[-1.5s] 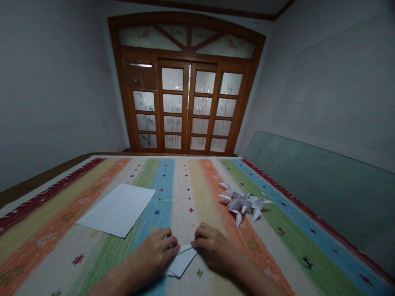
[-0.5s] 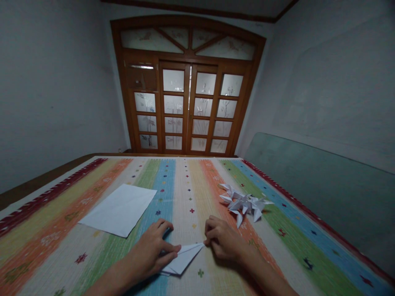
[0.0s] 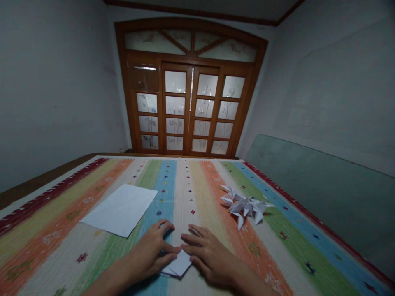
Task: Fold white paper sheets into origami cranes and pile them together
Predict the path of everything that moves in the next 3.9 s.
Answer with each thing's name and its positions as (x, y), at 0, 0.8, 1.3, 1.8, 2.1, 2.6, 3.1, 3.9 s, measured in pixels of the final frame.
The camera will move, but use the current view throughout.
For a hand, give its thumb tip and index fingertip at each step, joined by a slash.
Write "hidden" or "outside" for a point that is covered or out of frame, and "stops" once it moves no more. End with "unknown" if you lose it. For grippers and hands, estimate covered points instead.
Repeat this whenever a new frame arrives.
white paper being folded into a crane: (180, 264) (184, 258) (184, 257) (185, 256) (184, 259) (186, 257) (188, 255) (189, 254)
left hand: (175, 257)/(182, 257) (177, 261)/(176, 258) (181, 268)/(184, 261) (177, 259)/(183, 266) (175, 257)/(182, 258) (176, 260)/(183, 263) (178, 260)/(184, 263) (180, 262)/(186, 258)
right hand: (191, 262)/(179, 251) (201, 252)/(203, 257) (199, 254)/(198, 256) (199, 254)/(192, 257) (196, 254)/(191, 255) (199, 252)/(194, 252) (202, 251)/(198, 252) (202, 251)/(201, 249)

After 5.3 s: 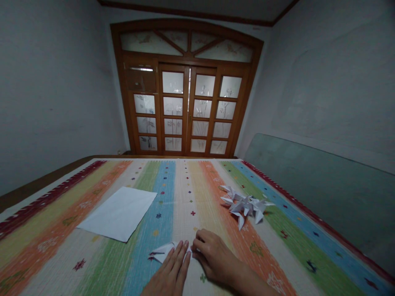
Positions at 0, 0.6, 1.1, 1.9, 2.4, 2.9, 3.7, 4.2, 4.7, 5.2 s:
white paper being folded into a crane: (165, 252) (162, 250) (164, 244) (164, 241) (183, 245) (176, 244) (179, 246) (183, 246) stops
left hand: (171, 275)/(193, 254) (173, 269)/(194, 248) (182, 281)/(193, 243) (185, 281)/(192, 239) (180, 249)/(185, 228) (168, 230)/(167, 224) (176, 254)/(184, 239) (178, 253)/(189, 241) (177, 252)/(183, 252) (177, 253)/(179, 254)
right hand: (196, 254)/(193, 254) (196, 254)/(192, 251) (196, 251)/(191, 246) (194, 250)/(187, 247) (195, 249)/(191, 250) (195, 247)/(191, 248) (195, 249)/(190, 250) (194, 252)/(187, 246) (194, 251)/(187, 249) (193, 250)/(188, 251)

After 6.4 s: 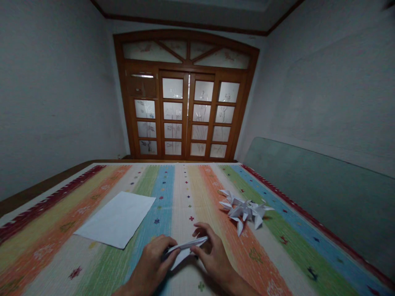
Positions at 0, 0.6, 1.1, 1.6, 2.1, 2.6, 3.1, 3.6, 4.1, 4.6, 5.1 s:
left hand: (178, 249)/(178, 254) (183, 244)/(180, 245) (186, 251)/(178, 247) (185, 246)/(181, 249) (184, 250)/(179, 248) (184, 248)/(178, 238) (184, 250)/(179, 249) (185, 255)/(182, 254) (185, 254)/(178, 236) (185, 251)/(177, 253) (184, 255)/(181, 249)
right hand: (191, 247)/(193, 230) (181, 257)/(182, 256) (181, 252)/(183, 256) (183, 250)/(186, 242) (186, 247)/(191, 240) (187, 250)/(190, 237) (187, 248)/(191, 247) (185, 248)/(184, 253) (184, 249)/(185, 252) (185, 251)/(185, 253) (187, 249)/(187, 238)

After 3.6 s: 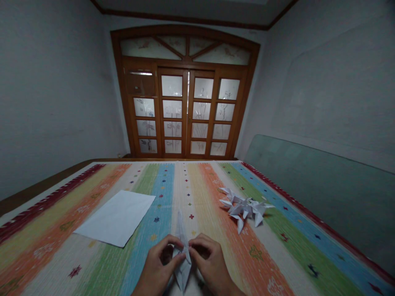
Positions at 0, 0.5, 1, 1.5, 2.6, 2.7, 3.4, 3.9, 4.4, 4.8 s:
white paper being folded into a crane: (183, 253) (183, 248) (184, 248) (185, 250) (185, 252) (185, 250) (183, 252) (181, 242) (184, 246) (183, 245)
left hand: (185, 253)/(182, 252) (185, 252)/(178, 234) (185, 249)/(178, 251) (184, 253)/(181, 246) (187, 254)/(182, 248) (187, 255)/(184, 244) (185, 258)/(185, 258) (178, 240)/(167, 246) (188, 253)/(176, 253) (188, 253)/(178, 241)
right hand: (185, 246)/(185, 251) (184, 247)/(186, 249) (185, 249)/(185, 251) (187, 247)/(187, 236) (183, 253)/(185, 246) (184, 251)/(185, 244) (188, 250)/(182, 250) (190, 250)/(187, 240) (197, 239)/(194, 233) (194, 245)/(191, 234)

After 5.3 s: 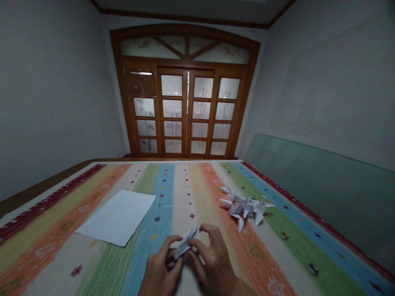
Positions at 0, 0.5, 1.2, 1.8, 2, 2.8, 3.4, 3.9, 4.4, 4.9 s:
white paper being folded into a crane: (186, 243) (185, 244) (183, 246) (186, 246) (187, 245) (188, 248) (185, 253) stops
left hand: (189, 255)/(186, 241) (185, 254)/(184, 243) (187, 253)/(182, 257) (187, 253)/(184, 260) (184, 253)/(187, 256) (188, 259)/(185, 257) (182, 258)/(186, 243) (180, 256)/(183, 248) (171, 258)/(180, 256) (176, 259)/(189, 250)
right hand: (197, 247)/(189, 245) (194, 248)/(191, 252) (186, 252)/(187, 261) (190, 253)/(189, 258) (191, 252)/(191, 259) (195, 255)/(190, 253) (194, 257)/(187, 257) stops

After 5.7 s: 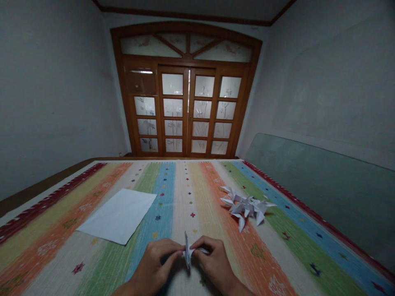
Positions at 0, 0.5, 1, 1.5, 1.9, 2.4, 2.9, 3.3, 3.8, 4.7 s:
left hand: (181, 252)/(188, 255) (181, 253)/(186, 256) (181, 261)/(183, 266) (181, 255)/(183, 262) (182, 250)/(184, 256) (189, 260)/(187, 247) (185, 255)/(185, 246) (185, 255)/(184, 249) (185, 255)/(184, 249) (181, 248)/(181, 238)
right hand: (195, 253)/(189, 253) (194, 258)/(188, 257) (197, 259)/(187, 255) (191, 258)/(186, 258) (185, 266)/(184, 255) (181, 264)/(185, 250) (188, 258)/(190, 252) (185, 256)/(188, 254) (184, 262)/(186, 254) (187, 257)/(185, 255)

